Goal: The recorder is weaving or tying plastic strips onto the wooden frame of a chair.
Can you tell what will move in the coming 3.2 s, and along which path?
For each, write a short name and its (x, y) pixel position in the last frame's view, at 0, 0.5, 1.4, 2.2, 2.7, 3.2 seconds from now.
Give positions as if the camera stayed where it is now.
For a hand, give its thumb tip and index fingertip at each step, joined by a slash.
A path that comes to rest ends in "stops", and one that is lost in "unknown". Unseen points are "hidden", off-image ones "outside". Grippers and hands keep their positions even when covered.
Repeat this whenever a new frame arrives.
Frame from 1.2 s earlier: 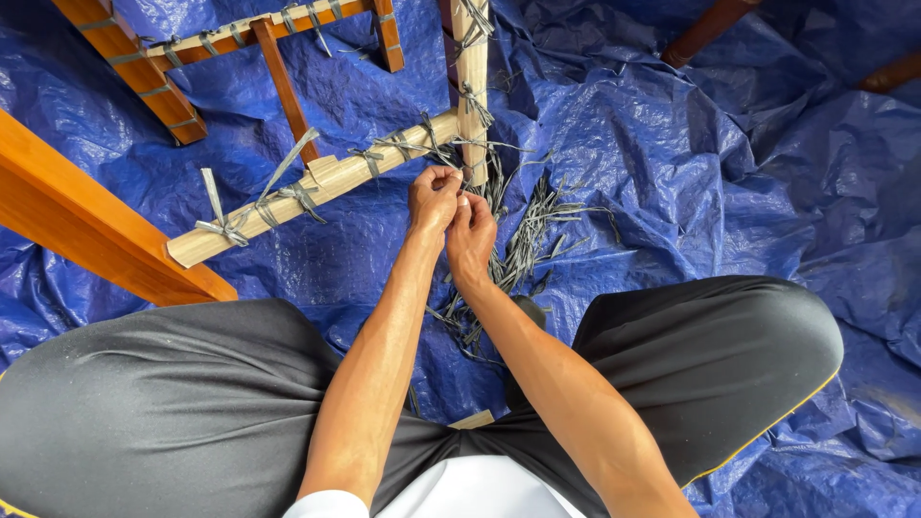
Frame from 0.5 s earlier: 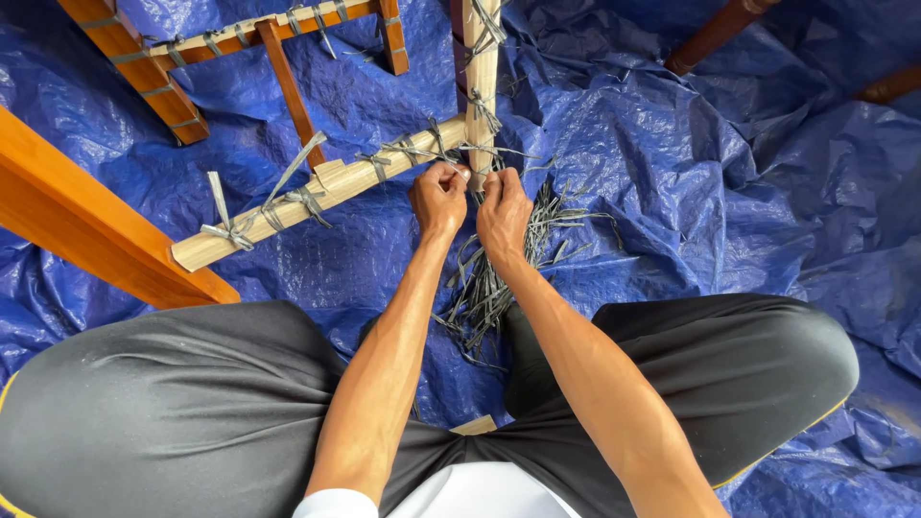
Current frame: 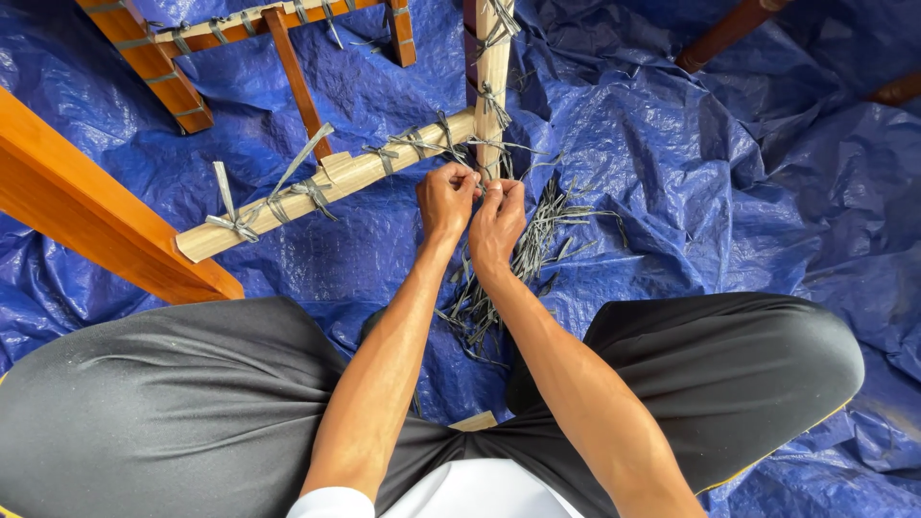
gray plastic tying strip: (484, 184) (486, 183) (485, 173) (490, 173) (493, 166) (493, 166)
left hand: (477, 171)/(473, 175) (480, 169)/(485, 183) (478, 175)/(469, 170) (471, 164)/(465, 165) (453, 169)/(459, 174) (509, 203)/(514, 205)
right hand: (496, 181)/(490, 187) (480, 189)/(468, 197) (493, 172)/(484, 183) (513, 169)/(503, 182) (621, 137)/(615, 148) (766, 138)/(766, 144)

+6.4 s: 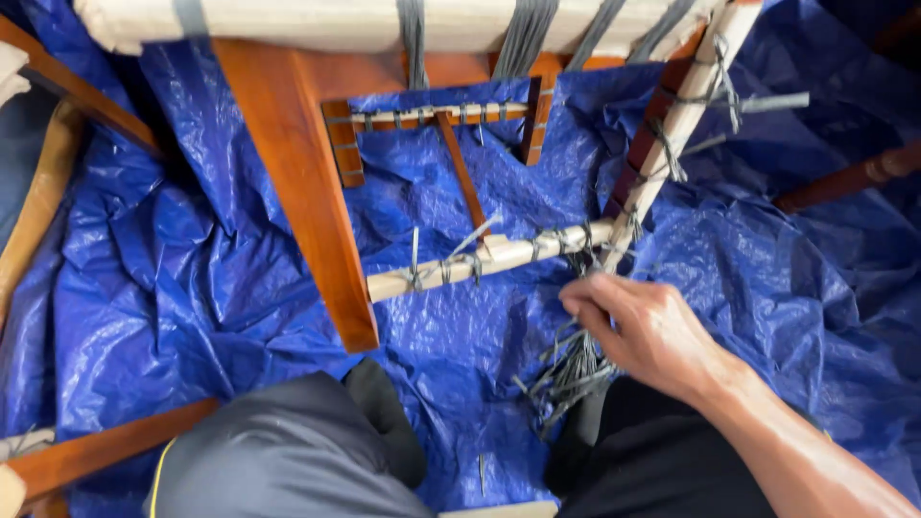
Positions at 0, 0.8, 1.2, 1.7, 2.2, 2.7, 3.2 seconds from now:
left hand: (271, 514)/(271, 498) (188, 176)/(179, 160) (357, 80)/(298, 48) (385, 93)/(352, 72) (392, 97)/(359, 70) stops
right hand: (574, 307)/(569, 296) (695, 237)/(696, 230) (681, 172)/(700, 134) (667, 162)/(703, 132) (658, 156)/(694, 140) stops

